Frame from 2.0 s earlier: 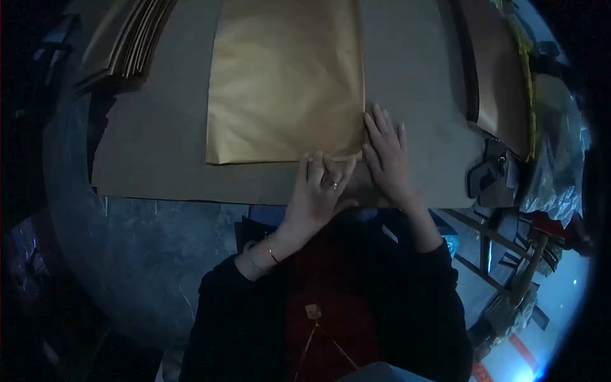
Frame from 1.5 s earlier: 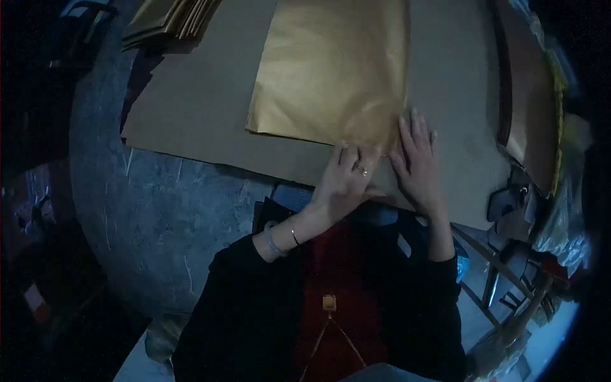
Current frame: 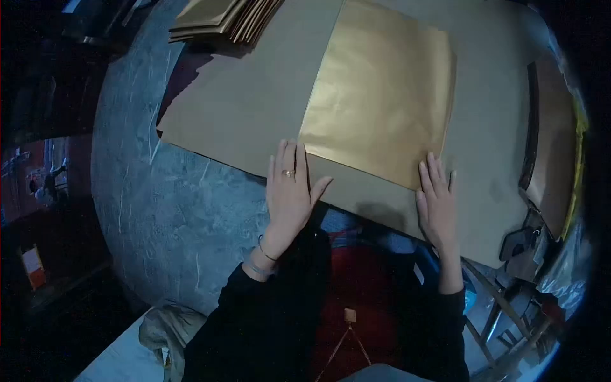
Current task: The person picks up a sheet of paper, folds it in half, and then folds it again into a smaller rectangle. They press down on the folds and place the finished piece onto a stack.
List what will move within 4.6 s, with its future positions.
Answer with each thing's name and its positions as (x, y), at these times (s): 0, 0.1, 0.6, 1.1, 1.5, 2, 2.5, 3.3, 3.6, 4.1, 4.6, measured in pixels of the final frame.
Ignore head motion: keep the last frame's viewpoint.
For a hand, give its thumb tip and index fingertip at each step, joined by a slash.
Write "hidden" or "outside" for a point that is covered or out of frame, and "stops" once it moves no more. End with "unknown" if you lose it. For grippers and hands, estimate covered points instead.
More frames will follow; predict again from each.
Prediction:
gold paper sheet: (380, 94) (383, 90) (398, 87) (409, 93) (424, 95) (488, 197) (540, 109) (411, 137) (406, 151) (418, 155) (427, 123)
left hand: (328, 176)/(300, 143) (326, 176)/(299, 144) (309, 161)/(315, 149) (324, 153)/(338, 142) (333, 140)/(352, 130) (482, 199)/(511, 198) unknown
right hand: (420, 190)/(422, 162) (420, 191)/(424, 162) (414, 193)/(420, 164) (412, 196)/(422, 165) (412, 200)/(426, 167) (455, 214)/(481, 197) (558, 179)/(559, 156) (440, 205)/(450, 177) (435, 212)/(427, 193) (440, 221)/(437, 197) (475, 159)/(474, 154)

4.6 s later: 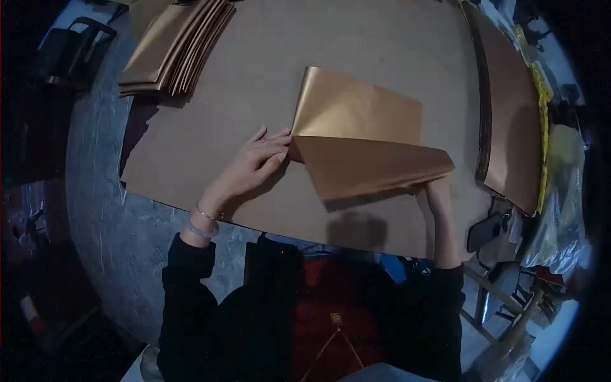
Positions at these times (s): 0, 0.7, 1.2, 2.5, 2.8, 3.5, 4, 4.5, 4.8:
gold paper sheet: (361, 141) (358, 123) (354, 120) (353, 124) (357, 124) (373, 128) (354, 127) (367, 124) (366, 127)
left hand: (285, 157)/(290, 151) (294, 149)/(283, 154) (294, 149)/(282, 155) (293, 155)/(308, 82) (294, 156)/(306, 79) (292, 158)/(304, 78) (291, 160)/(304, 78) (282, 161)/(298, 94) (288, 155)/(305, 76)
right hand: (420, 164)/(420, 158) (414, 138)/(416, 145) (410, 136)/(416, 145) (411, 135)/(423, 144) (410, 134)/(420, 139) (309, 103)/(316, 78) (399, 109)/(410, 94) (282, 102)/(293, 74) (328, 123)/(339, 99)

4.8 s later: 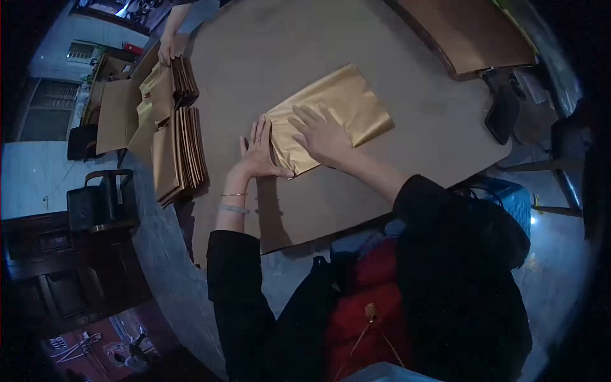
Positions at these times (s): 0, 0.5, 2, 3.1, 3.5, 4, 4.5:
gold paper sheet: (329, 117) (322, 120) (148, 115) (165, 159) stops
left hand: (291, 178)/(264, 119) (289, 178)/(264, 118) (129, 150)/(131, 148) (255, 119)/(239, 97) (268, 103)/(249, 98) stops
right hand: (296, 138)/(292, 116) (362, 100)/(364, 75) (380, 84)/(378, 77) (381, 89)/(379, 84) (382, 88)/(376, 82) (382, 87)/(376, 80) (381, 92)/(378, 88)

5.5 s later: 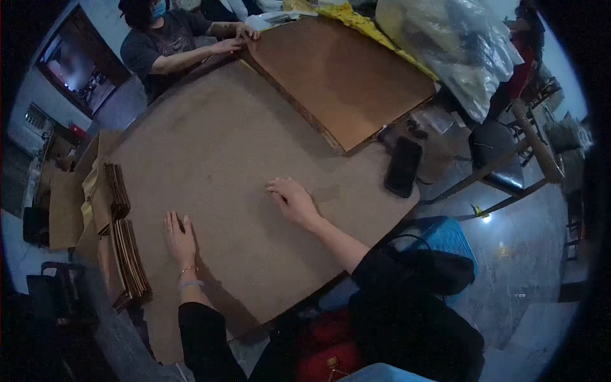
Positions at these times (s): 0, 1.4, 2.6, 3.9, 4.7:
left hand: (184, 218)/(171, 213) (186, 218)/(172, 212) (326, 136)/(332, 125) (339, 133)/(339, 131) (337, 127)/(337, 127)
right hand: (275, 195)/(270, 190) (306, 173)/(304, 159) (349, 139)/(348, 134) stops

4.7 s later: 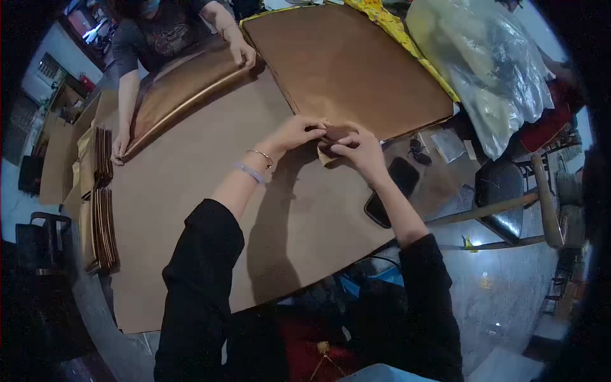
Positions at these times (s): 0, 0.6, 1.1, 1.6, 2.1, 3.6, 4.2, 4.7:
gold paper sheet: (348, 67) (344, 67) (342, 67) (343, 68) (345, 64) (64, 293) (135, 218) (187, 226)
right hand: (334, 149)/(337, 142) (336, 135)/(338, 129) (335, 133)/(340, 131) (339, 131)/(338, 130) (363, 137)/(374, 120) unknown

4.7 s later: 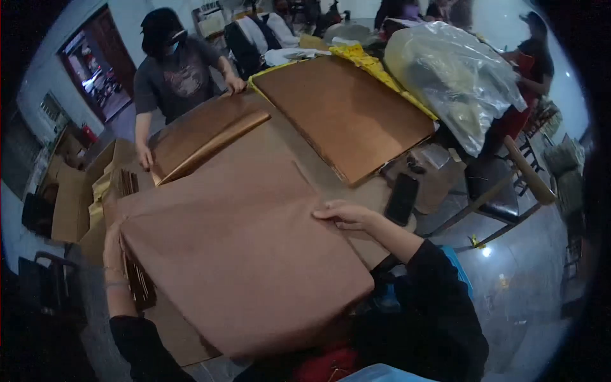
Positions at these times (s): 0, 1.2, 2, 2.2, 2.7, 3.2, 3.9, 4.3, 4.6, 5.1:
gold paper sheet: (243, 246) (245, 247) (245, 254) (258, 255) (265, 252) (271, 265) (271, 275) (267, 280) (267, 291) (255, 294)
left hand: (120, 217)/(127, 216) (191, 267)/(198, 262) (154, 266)/(158, 271) (174, 262)/(182, 272) (241, 319)/(224, 309) (230, 353)/(234, 341) (232, 364)/(214, 352) (219, 365)/(224, 354) (217, 368)/(219, 362) (195, 374)/(199, 370)
right hand: (316, 212)/(319, 219) (349, 253)/(345, 259) (366, 199)/(357, 202) (359, 217)/(354, 218) (368, 211)/(361, 211) (371, 217)/(372, 215) (400, 245)/(392, 245) (385, 237)/(380, 237) (387, 244)/(389, 242) (389, 240)/(388, 238)

